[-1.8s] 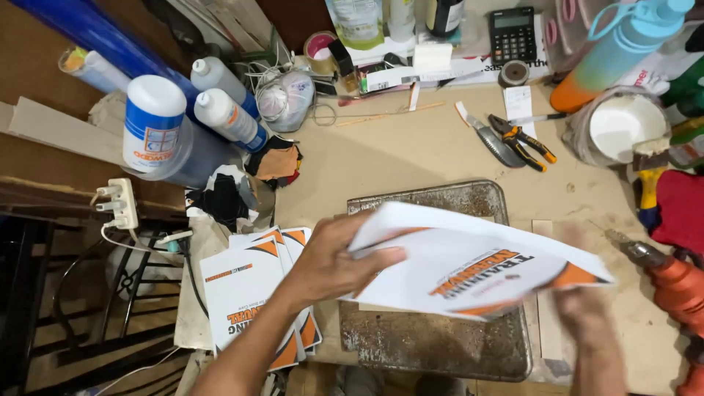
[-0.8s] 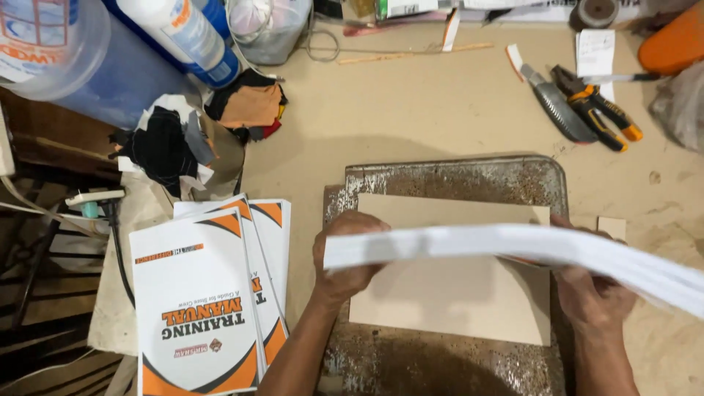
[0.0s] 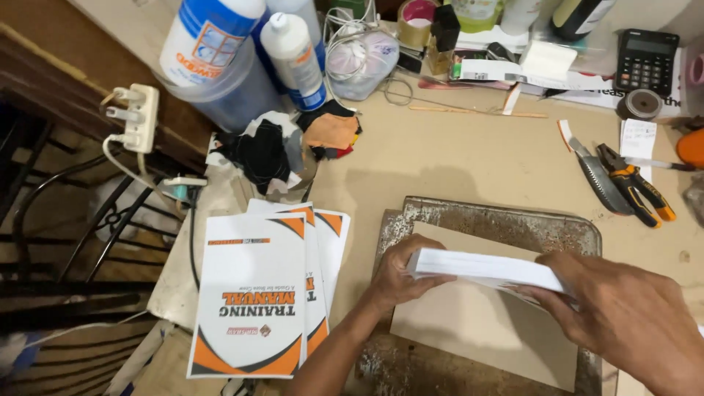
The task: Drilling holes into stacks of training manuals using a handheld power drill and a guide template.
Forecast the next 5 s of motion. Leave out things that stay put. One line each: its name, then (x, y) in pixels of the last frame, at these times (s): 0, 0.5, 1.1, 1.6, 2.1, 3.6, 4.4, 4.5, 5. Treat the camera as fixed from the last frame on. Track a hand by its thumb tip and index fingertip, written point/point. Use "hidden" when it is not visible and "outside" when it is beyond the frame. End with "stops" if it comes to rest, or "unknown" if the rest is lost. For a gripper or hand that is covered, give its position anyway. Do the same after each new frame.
thick stack of training manuals: (500, 273) (579, 328) (602, 295) (599, 295) (628, 314) (506, 340) (502, 333) stops
left hand: (451, 280)/(442, 252) (516, 314)/(512, 279) (498, 288)/(496, 244) (491, 285)/(487, 244) (518, 276)/(500, 236) (536, 316)/(524, 292) (521, 305)/(521, 275) (532, 305)/(538, 268) (538, 289)/(539, 265)
right hand: (532, 297)/(549, 268) (612, 367)/(612, 371) (604, 307)/(615, 287) (594, 303)/(603, 283) (599, 349)/(641, 337) (500, 382)/(532, 374) (496, 387)/(541, 378) (497, 387)/(542, 378) (490, 384)/(539, 373)

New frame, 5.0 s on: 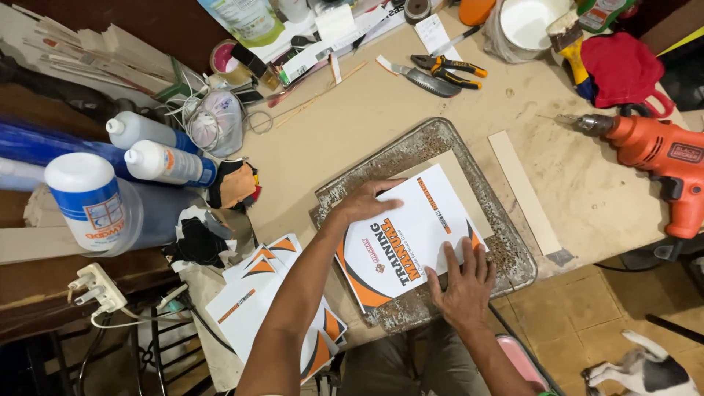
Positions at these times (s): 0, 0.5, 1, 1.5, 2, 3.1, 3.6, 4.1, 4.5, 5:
thick stack of training manuals: (409, 236) (452, 245) (413, 225) (458, 301) (415, 183) (387, 212) (403, 191) (431, 192) (437, 204) (438, 179)
left hand: (402, 201)/(404, 181) (423, 262)/(433, 237) (369, 272)/(353, 244) (392, 321)/(393, 314) (350, 236)/(348, 237) (364, 238)/(353, 229) (332, 230)/(311, 205) (381, 222)/(359, 212) (353, 228)/(368, 209) (375, 217)/(355, 200)
right hand: (427, 272)/(448, 244) (481, 286)/(501, 265) (467, 280)/(464, 242) (507, 283)/(495, 273) (467, 182)/(467, 164) (415, 217)/(392, 157) (475, 187)/(470, 173) (445, 187)/(450, 156) (456, 184)/(437, 180) (459, 198)/(474, 165)

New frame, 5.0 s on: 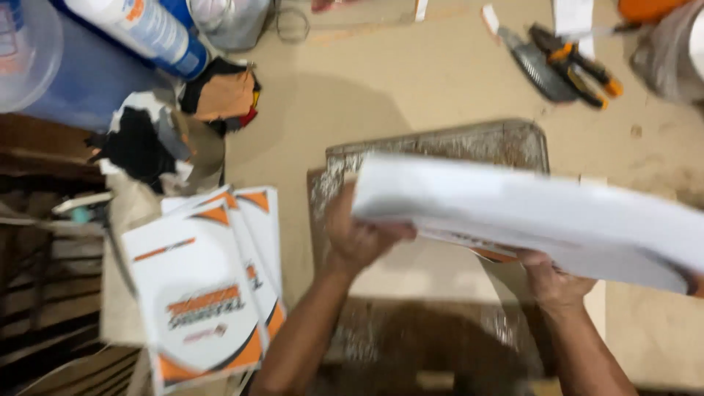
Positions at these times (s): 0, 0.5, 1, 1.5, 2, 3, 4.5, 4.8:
thick stack of training manuals: (523, 218) (448, 314) (451, 289) (451, 282) (447, 280) (433, 278) (435, 274) (437, 270)
narrow cardboard strip: (596, 299) (596, 299) (596, 299) (596, 299) (596, 299) (596, 299) (541, 261) (529, 258)
left hand: (410, 234)/(387, 195) (471, 270)/(432, 255) (502, 257)/(454, 202) (471, 237)/(442, 211) (462, 235)/(430, 223) (351, 334)/(354, 285) (379, 281)/(342, 271) (365, 281)/(337, 269)
right hand: (526, 253)/(571, 218) (437, 350)/(447, 331) (445, 379)/(428, 359) (468, 333)/(512, 315) (455, 332)/(499, 304) (451, 327)/(497, 302) (537, 284)/(523, 275) (527, 294)/(525, 276)

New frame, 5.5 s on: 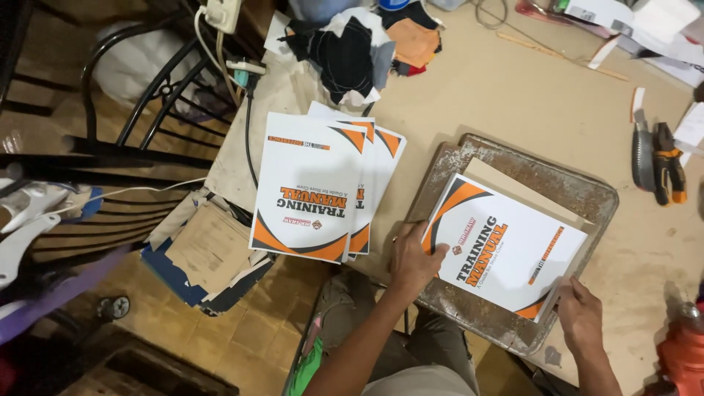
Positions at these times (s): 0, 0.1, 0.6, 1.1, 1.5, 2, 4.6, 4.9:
narrow cardboard strip: (561, 277) (561, 279) (559, 281) (559, 281) (558, 281) (559, 281) (579, 205) (529, 205)
left hand: (445, 246)/(428, 224) (444, 246)/(427, 223) (446, 247)/(428, 224) (451, 244)/(438, 237) (433, 221)/(427, 257) (431, 273)/(445, 250) (497, 293)/(492, 291) (470, 277)/(472, 278)
right hand: (565, 282)/(557, 278) (565, 283)/(560, 280) (563, 281)/(554, 281) (564, 280)/(556, 277) (565, 285)/(562, 277) (558, 281)/(553, 285) (623, 246)/(614, 233) (543, 213)/(538, 204)

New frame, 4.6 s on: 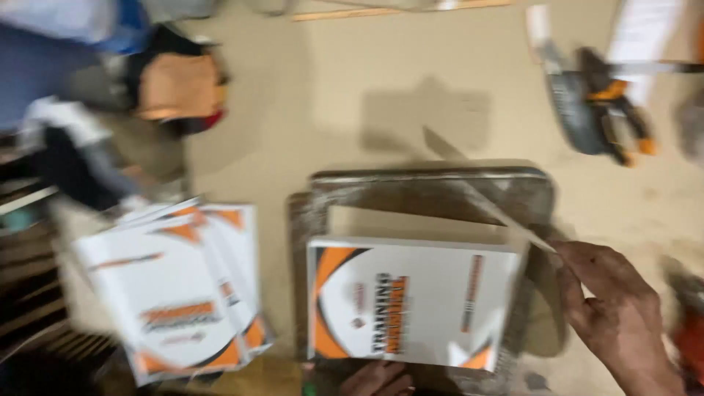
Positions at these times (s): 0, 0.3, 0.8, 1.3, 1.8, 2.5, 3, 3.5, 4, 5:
narrow cardboard strip: (506, 218) (437, 239) (404, 242) (402, 238) (416, 243) (419, 241) (424, 247) (428, 246) (433, 244) (424, 238)
left hand: (411, 385)/(407, 379) (378, 365)/(391, 353) (377, 369)/(386, 350) (359, 355)/(369, 357) (368, 390)/(408, 366) (410, 366)/(421, 356) (433, 374)/(438, 359) (426, 371)/(434, 359) (408, 365)/(425, 361) (396, 367)/(414, 353)
right hand: (576, 269)/(559, 253) (456, 246)/(445, 236) (420, 257)/(404, 241) (418, 256)/(400, 239) (442, 259)/(418, 243) (440, 257)/(420, 241) (454, 255)/(438, 246) (458, 256)/(442, 245) (450, 255)/(435, 246) (453, 249)/(425, 238)

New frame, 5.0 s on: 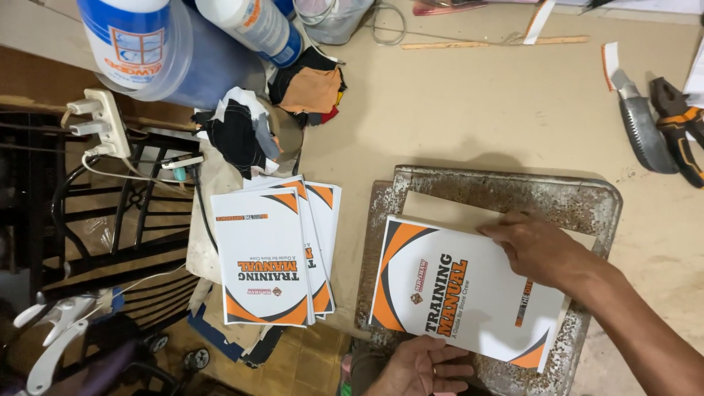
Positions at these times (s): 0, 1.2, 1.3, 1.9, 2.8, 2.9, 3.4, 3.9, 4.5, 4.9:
narrow cardboard strip: (479, 233) hidden hidden (637, 207) (637, 207) (637, 207) (637, 207) (637, 207) (642, 225) (646, 334)
left hand: (443, 340)/(460, 336) (392, 224)/(389, 204) (393, 227)/(393, 208) (392, 226)/(396, 214) (392, 217)/(398, 211) (392, 217)/(398, 210) (384, 276)/(375, 245) (388, 307)/(382, 285) (396, 303)/(386, 283) (404, 305)/(390, 285)
right hand: (505, 241)/(480, 232) (591, 285)/(594, 270) (579, 287)/(589, 267) (570, 262)/(573, 245) (573, 252)/(571, 244) (572, 250)/(570, 245) (568, 256)/(570, 245) (572, 252)/(581, 242) (641, 223)/(669, 207) (665, 320)/(654, 320)

